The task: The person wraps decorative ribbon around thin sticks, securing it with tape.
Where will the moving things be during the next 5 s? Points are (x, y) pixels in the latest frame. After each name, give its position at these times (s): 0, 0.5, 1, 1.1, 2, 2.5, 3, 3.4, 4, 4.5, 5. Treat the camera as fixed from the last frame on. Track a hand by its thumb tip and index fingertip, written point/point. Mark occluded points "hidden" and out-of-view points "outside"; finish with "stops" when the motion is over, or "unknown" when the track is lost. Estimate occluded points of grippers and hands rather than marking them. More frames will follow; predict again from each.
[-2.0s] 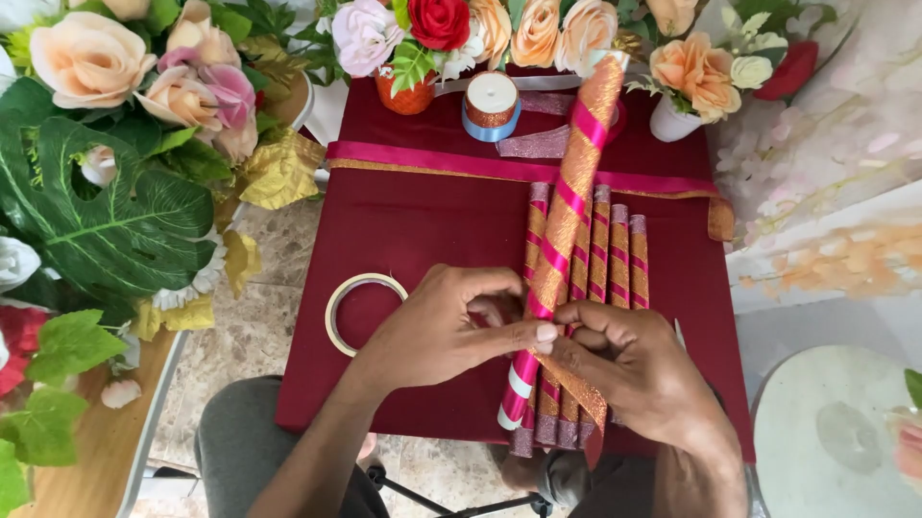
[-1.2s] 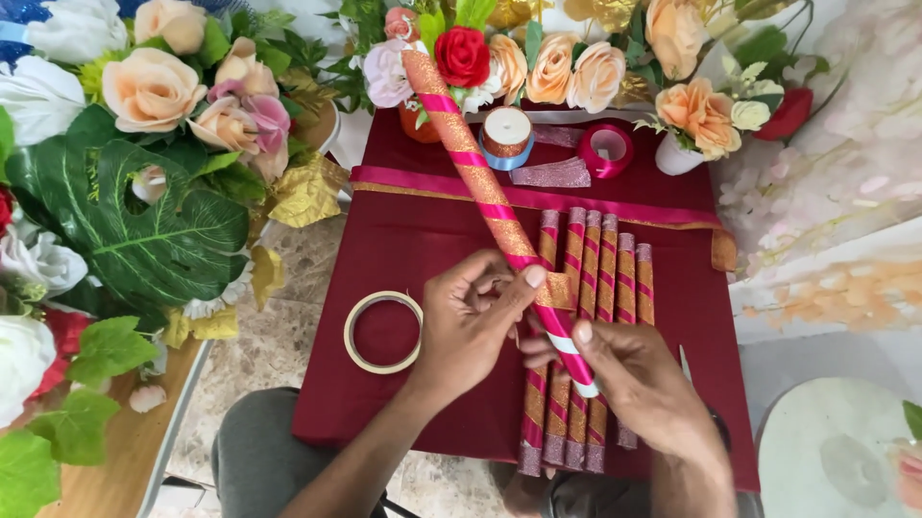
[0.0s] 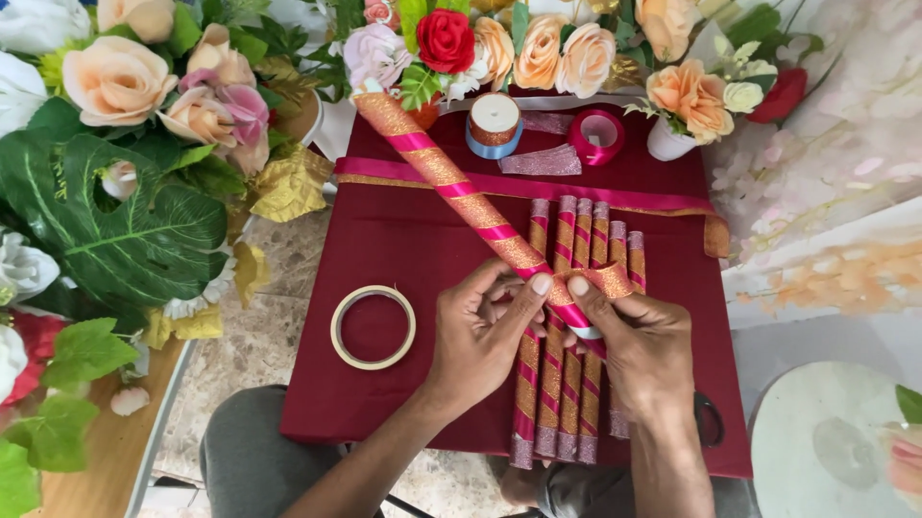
stick wrapped in pink and orange glitter ribbon: (483, 219) (462, 237) (465, 240) (467, 241) (460, 256) (463, 259) (454, 261) (454, 265) (454, 267) (454, 275) (465, 272)
left hand: (546, 291)/(548, 280) (526, 266)/(536, 282) (532, 277)/(543, 282) (536, 275)/(544, 286) (541, 280)/(547, 291) (541, 277)/(547, 291) (527, 285)/(526, 282) (535, 285)/(536, 286) (543, 286)/(537, 292) (538, 289)/(543, 297) (549, 288)/(546, 298)
right hand: (576, 286)/(571, 312) (571, 293)/(569, 292) (578, 295)/(586, 338) (580, 294)/(589, 340) (578, 312)/(573, 326) (573, 304)/(590, 354) (570, 304)/(583, 350) (578, 311)/(585, 350) (578, 310)/(591, 354) (583, 307)/(589, 353) (592, 310)/(598, 354)

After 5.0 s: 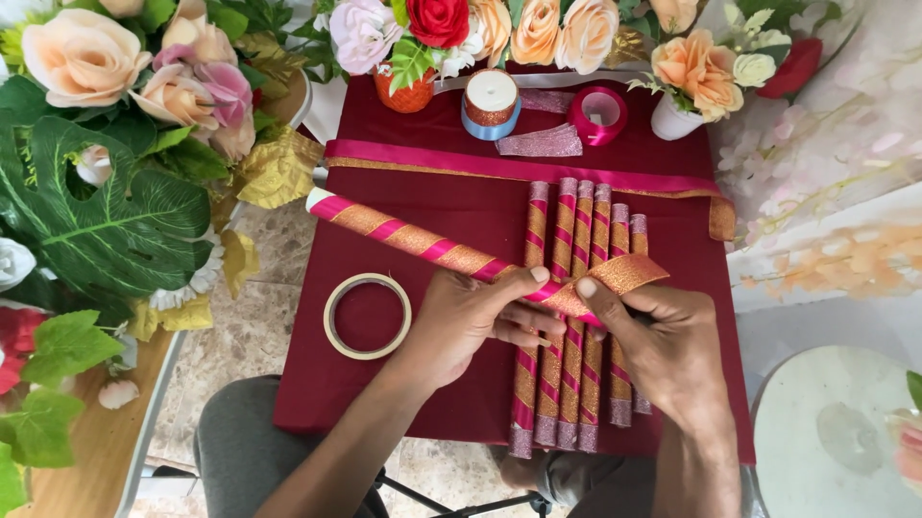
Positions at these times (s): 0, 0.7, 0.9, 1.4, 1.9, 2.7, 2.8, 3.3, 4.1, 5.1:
stick wrapped in pink and orange glitter ribbon: (461, 260) (457, 263) (463, 263) (454, 268) (453, 273) (453, 281) stops
left hand: (549, 277)/(546, 287) (545, 285)/(546, 286) (555, 282)/(555, 295) (554, 292)/(553, 293) (550, 295)/(556, 286) (560, 299)/(561, 301) (561, 300)/(562, 299) (559, 300)/(565, 293) (564, 300)/(566, 301) (576, 310)/(568, 293)
right hand: (593, 298)/(600, 344) (597, 300)/(596, 334) (595, 297)/(594, 326) (590, 294)/(595, 337) (591, 298)/(603, 345) (598, 297)/(616, 350) (596, 298)/(617, 352) (594, 300)/(604, 349) (593, 293)/(597, 333) (589, 294)/(598, 341)

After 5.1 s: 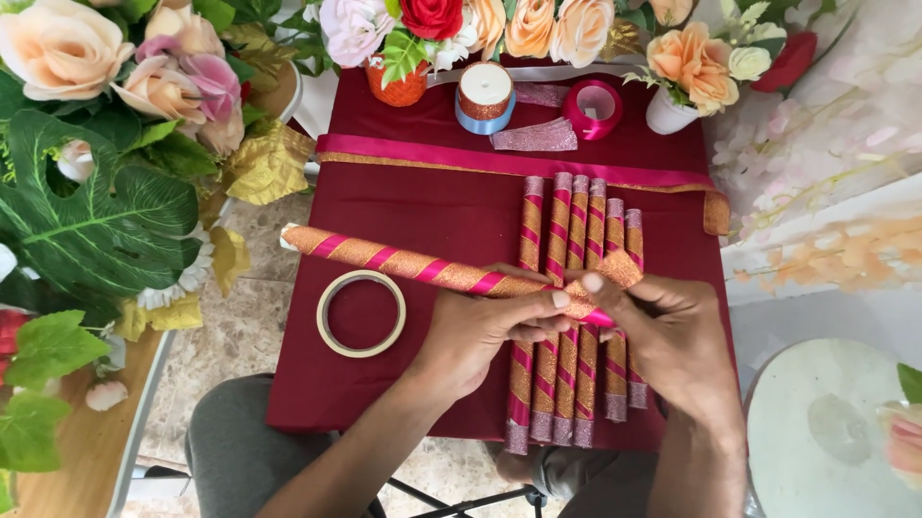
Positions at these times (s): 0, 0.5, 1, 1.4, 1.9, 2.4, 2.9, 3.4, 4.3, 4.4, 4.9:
stick wrapped in pink and orange glitter ribbon: (454, 276) (451, 278) (449, 269) (457, 261) (444, 264) (446, 266) (444, 272) (437, 278) (444, 283) (439, 285) (426, 292)
left hand: (570, 303)/(563, 286) (567, 310)/(559, 281) (564, 307)/(559, 276) (561, 274)/(552, 289) (557, 283)/(547, 272) (557, 283)/(555, 276) (559, 283)/(556, 288) (560, 287)/(561, 277) (572, 301)/(569, 285) (572, 304)/(563, 283) (580, 326)/(563, 290)
right hand: (584, 287)/(593, 334) (592, 280)/(580, 287) (593, 273)/(583, 297) (591, 289)/(582, 308) (587, 268)/(577, 306) (592, 277)/(577, 295) (585, 275)/(575, 286) (582, 279)/(573, 278) (578, 290)/(576, 275) (587, 287)/(581, 272) (590, 291)/(586, 285)

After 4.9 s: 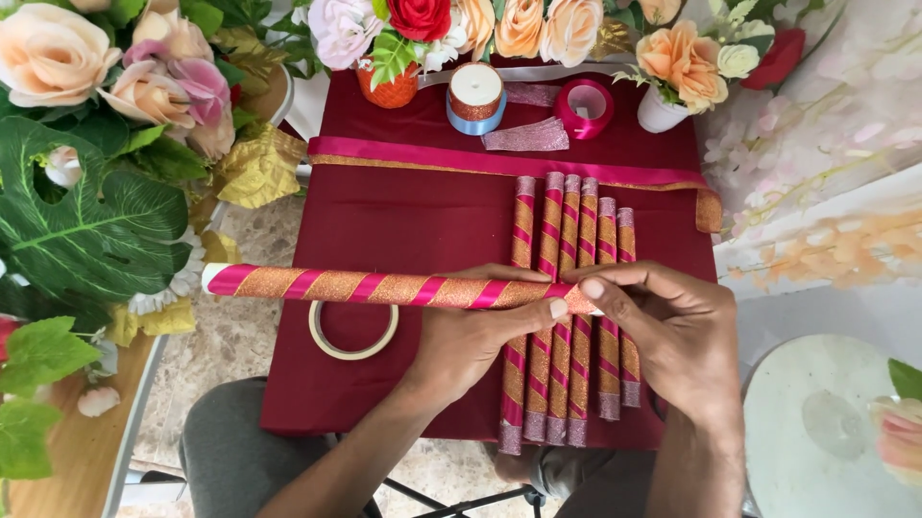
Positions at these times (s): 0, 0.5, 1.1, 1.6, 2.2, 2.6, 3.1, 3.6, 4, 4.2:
stick wrapped in pink and orange glitter ribbon: (421, 291) (415, 292) (408, 294) (432, 290) (442, 344) (504, 347) (483, 362) (495, 371) (476, 377) (482, 355)
left hand: (573, 323)/(557, 287) (563, 317)/(550, 279) (562, 331)/(553, 290) (576, 353)/(577, 332) (569, 358)/(579, 337) (556, 365)/(570, 358) (517, 388)/(525, 358) (539, 392)/(549, 374) (591, 383)/(583, 381) (617, 366)/(600, 354)
right hand: (584, 288)/(579, 282) (585, 285)/(582, 275) (582, 293)/(574, 283) (600, 300)/(587, 286) (581, 344)/(581, 314) (595, 363)/(584, 326) outside outside outside (889, 482)/(882, 487)

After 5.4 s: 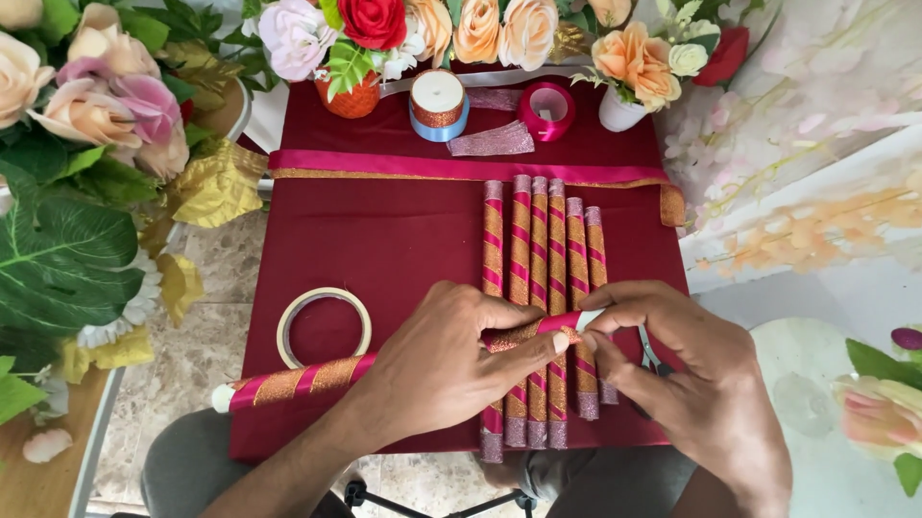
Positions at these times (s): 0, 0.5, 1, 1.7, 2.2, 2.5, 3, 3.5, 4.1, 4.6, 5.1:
stick wrapped in pink and orange glitter ribbon: (415, 357) (410, 363) (402, 367) (425, 358) (420, 335) (423, 339) (422, 343) (413, 323) (427, 344) (422, 348) (418, 347)
short pink glitter ribbon strip: (491, 141) (491, 141) (491, 141) (491, 141) (490, 143) (488, 145) (487, 147) (510, 154) (593, 308) (571, 297) (565, 307)
left hand: (565, 354)/(558, 326) (556, 348)/(547, 301) (551, 355)/(544, 309) (456, 215)/(502, 206) (425, 193)/(473, 210) (433, 194)/(480, 213) (440, 202)/(484, 220) (445, 219)/(496, 223) (542, 287)/(552, 255) (545, 296)/(563, 272) (561, 308)/(565, 306)
right hand: (588, 347)/(590, 335) (590, 338)/(602, 300) (581, 325)/(579, 312) (518, 166)/(521, 168) (489, 167)/(493, 160) (494, 169)/(501, 166) (493, 147)/(492, 139) (525, 156)/(516, 151) (605, 297)/(611, 281) (581, 286)/(588, 287) (574, 292)/(579, 288)

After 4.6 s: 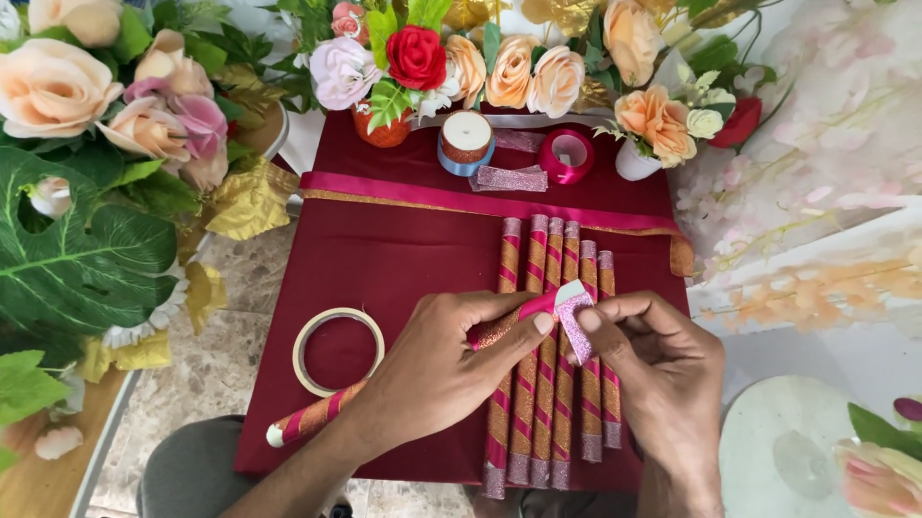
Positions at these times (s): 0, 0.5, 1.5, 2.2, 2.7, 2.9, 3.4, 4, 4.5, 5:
stick wrapped in pink and orange glitter ribbon: (432, 363) (428, 362) (418, 355) (485, 314) (488, 326) (490, 327) (497, 328) (485, 368) (444, 350) (431, 348)
short pink glitter ribbon strip: (575, 327) (569, 336) (566, 334) (572, 318) (575, 329) (576, 330) (585, 333) (623, 341) (610, 351) (602, 357)
left hand: (552, 323)/(570, 302) (567, 335)/(570, 335) (555, 331)/(537, 350) (545, 300)/(520, 317) (549, 313)/(515, 341) (551, 315)/(515, 347) (559, 317)/(515, 354) (592, 349)/(529, 382) (595, 358)/(558, 345) (591, 365)/(506, 378)
right hand: (585, 317)/(592, 318) (578, 322)/(582, 319) (572, 323)/(578, 325) outside outside outside outside outside (741, 437)/(740, 431) (613, 352)/(605, 356)

